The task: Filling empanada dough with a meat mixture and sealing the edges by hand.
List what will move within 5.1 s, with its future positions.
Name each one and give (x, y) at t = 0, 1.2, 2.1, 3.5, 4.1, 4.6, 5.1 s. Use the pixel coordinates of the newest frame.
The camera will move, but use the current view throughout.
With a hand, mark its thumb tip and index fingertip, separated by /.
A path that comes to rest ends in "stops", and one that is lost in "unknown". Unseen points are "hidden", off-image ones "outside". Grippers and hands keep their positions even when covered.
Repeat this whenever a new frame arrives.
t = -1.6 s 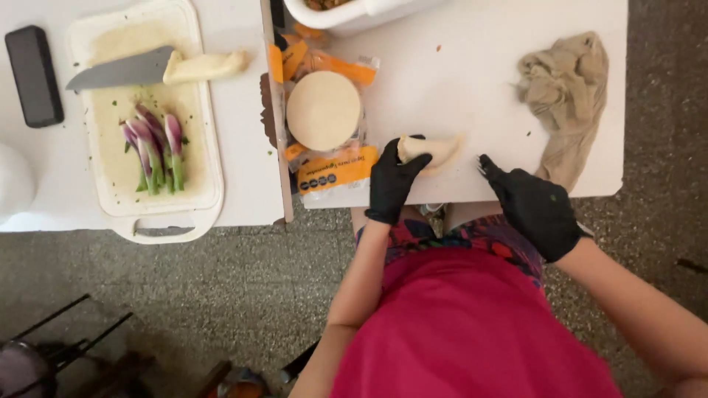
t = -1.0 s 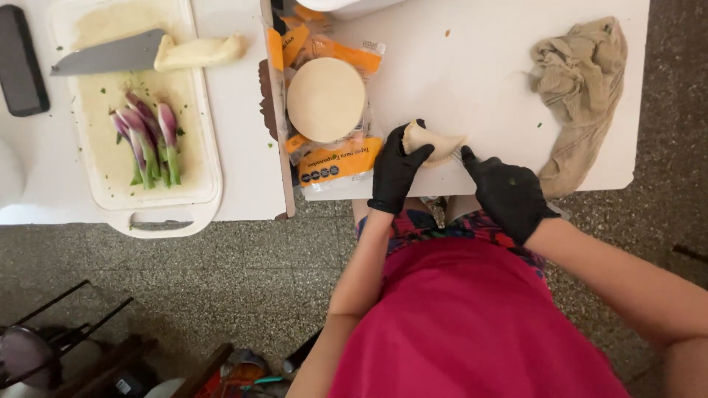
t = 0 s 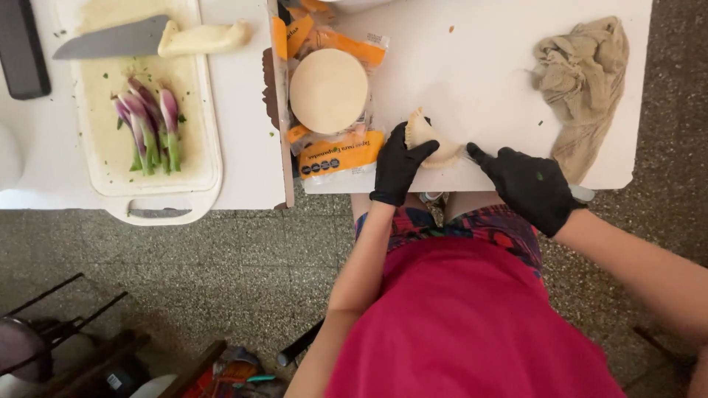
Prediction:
folded crimped empanada: (430, 139) (435, 149) (442, 156) (459, 140) (465, 152) (462, 158) (449, 158)
metal fork: (478, 159) (504, 117) (501, 106) stops
left hand: (440, 142)/(420, 124) (447, 153)/(423, 128) (443, 159)/(426, 137) (467, 166)/(446, 161) (464, 183)/(451, 140) (473, 178)/(454, 144) (393, 135)/(372, 110)
right hand: (496, 176)/(474, 152) (518, 129)/(516, 120) (449, 163)/(459, 124) (472, 141)/(476, 108) (464, 141)/(475, 118) (471, 134)/(472, 128) (447, 137)/(428, 145)

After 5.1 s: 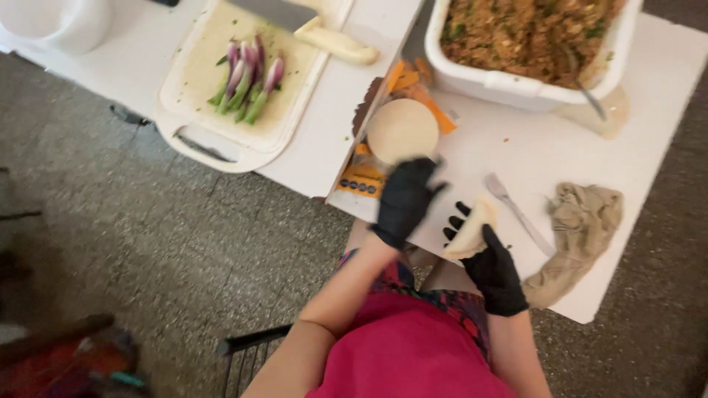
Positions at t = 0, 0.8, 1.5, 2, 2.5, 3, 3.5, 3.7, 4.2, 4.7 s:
folded crimped empanada: (472, 229) (491, 233) (490, 229) (491, 235) (487, 237) (487, 239) (486, 241) (487, 240) (495, 239) (540, 187)
clear plastic separator sheet: hidden hidden hidden hidden hidden hidden hidden (401, 133) (390, 90) (462, 112)
left hand: (441, 188)/(437, 161) (413, 158)/(409, 146) (411, 168)/(404, 157) (412, 163)/(409, 146) (409, 163)/(404, 170) (407, 164)/(402, 166) (414, 162)/(410, 167) (413, 157)/(411, 152) (374, 91)/(382, 76) (432, 104)/(438, 100)
right hand: (481, 211)/(458, 212) (498, 224)/(482, 213) (499, 220)/(481, 212) (498, 225)/(483, 216) (491, 225)/(479, 214) (492, 225)/(481, 214) (490, 226)/(475, 217) (490, 228)/(475, 218) (495, 232)/(487, 222) (550, 190)/(559, 168)

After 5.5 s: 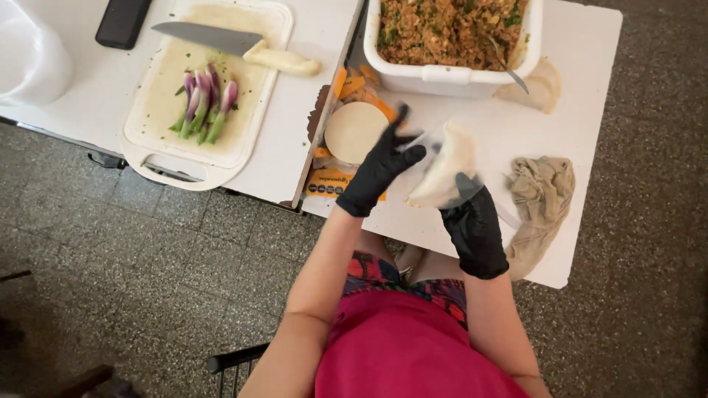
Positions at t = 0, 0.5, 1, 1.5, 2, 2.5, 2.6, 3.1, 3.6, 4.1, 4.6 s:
folded crimped empanada: (447, 168) (442, 167) (444, 172) (435, 159) (420, 187) (420, 188) (418, 187) (455, 194) (516, 95) (514, 102) (514, 102)
left hand: (425, 150)/(403, 111) (426, 157)/(419, 143) (394, 138)/(393, 137) (445, 173)/(424, 138) (434, 168)/(433, 153) (422, 183)/(418, 153) (417, 181)/(413, 152) (397, 171)/(398, 147) (355, 188)/(367, 176) (372, 155)/(365, 124) (373, 162)/(370, 141)
right hand: (463, 171)/(458, 153) (483, 170)/(451, 157) (445, 174)/(446, 159) (425, 185)/(438, 160) (436, 181)/(456, 158) (441, 194)/(447, 183) (454, 188)/(455, 174) (462, 204)/(480, 190) (523, 104)/(535, 86) (486, 182)/(481, 171) (527, 177)/(530, 175)

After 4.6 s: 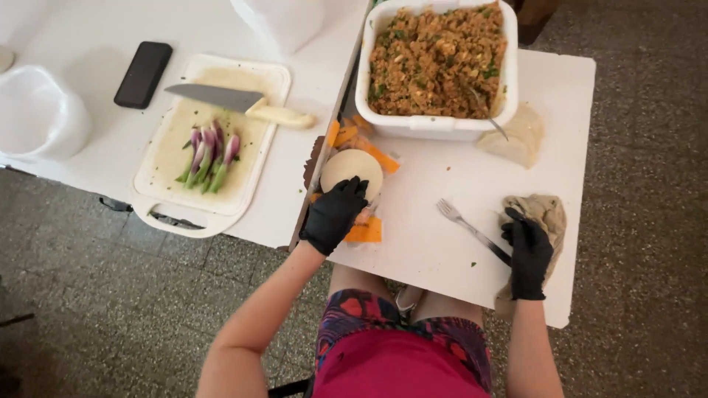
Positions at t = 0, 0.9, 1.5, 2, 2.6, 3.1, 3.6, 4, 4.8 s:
round dough disc: (352, 176) (352, 176) (353, 180) (339, 138) (392, 181) (381, 193) (375, 214) (383, 204) (422, 118)
metal spoon: (488, 116) (488, 116) (488, 116) (488, 116) (488, 116) (476, 87) (464, 109) (471, 106) (420, 121)
left hand: (368, 209)/(365, 190) (366, 206)/(360, 188) (352, 179)/(346, 169) (342, 123)/(334, 114) (348, 178)/(355, 166) (351, 181)/(380, 169) (348, 192)/(379, 179) (365, 186)/(392, 170) (391, 110)/(415, 100)
right hand: (520, 219)/(523, 217) (521, 227)/(520, 222) (348, 220)/(345, 198) (343, 224)/(341, 195) (409, 190)/(421, 175) (468, 95)/(481, 88) (458, 113)/(466, 111) (476, 119)/(476, 111) (453, 168)/(431, 133)

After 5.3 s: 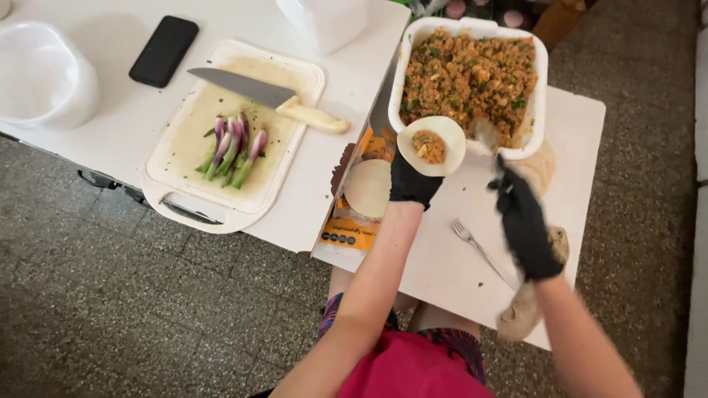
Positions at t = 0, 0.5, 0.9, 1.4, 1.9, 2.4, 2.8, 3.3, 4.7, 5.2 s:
round dough disc: (431, 146) (425, 156) (431, 158) (446, 153) (438, 168) (437, 171) (432, 164) (435, 173) (430, 169) (440, 173)
metal spoon: (490, 144) (504, 132) (524, 128) (501, 136) (454, 181) (448, 175) (448, 165) (507, 123) (519, 114) (499, 117)
left hand: (403, 140)/(426, 128) (398, 150)/(422, 139) (402, 148)/(427, 139) (417, 139)/(443, 132) (411, 145)/(439, 138) (408, 147)/(438, 144) (409, 143)/(437, 142) (411, 150)/(438, 146) (408, 147)/(435, 135) (418, 148)/(446, 137)
right hand: (505, 199)/(501, 167) (520, 140)/(513, 135) (538, 133)/(528, 126) (521, 171)/(512, 155) (473, 213)/(469, 209) (469, 204)/(468, 202) (467, 208)/(461, 200) (516, 130)/(503, 122) (530, 122)/(527, 117) (510, 130)/(504, 121)

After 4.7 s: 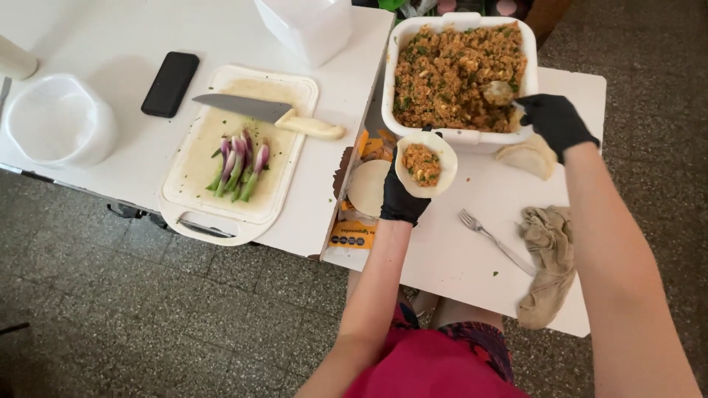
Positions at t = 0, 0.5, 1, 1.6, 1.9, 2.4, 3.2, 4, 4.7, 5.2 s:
round dough disc: (426, 165) (435, 167) (422, 168) (434, 166) (421, 167) (430, 164) hidden hidden hidden (441, 211)
metal spoon: (509, 99) (491, 105) (499, 109) (491, 102) (498, 107) (488, 133) (464, 148) (496, 121) (509, 118) (512, 123)
left hand: (401, 145)/(426, 131) (411, 146)/(437, 132) (403, 149)/(429, 135) (415, 147)/(442, 134) (405, 149)/(432, 137) (416, 143)/(442, 131) unknown
right hand: (521, 106)/(519, 101) (505, 116)/(498, 108) (529, 122)/(515, 118) (507, 110)/(494, 102) (531, 119)/(512, 112) (517, 164)/(501, 140) (489, 188)/(482, 186) (520, 154)/(514, 141) (531, 147)/(517, 117) (475, 219)/(469, 191)

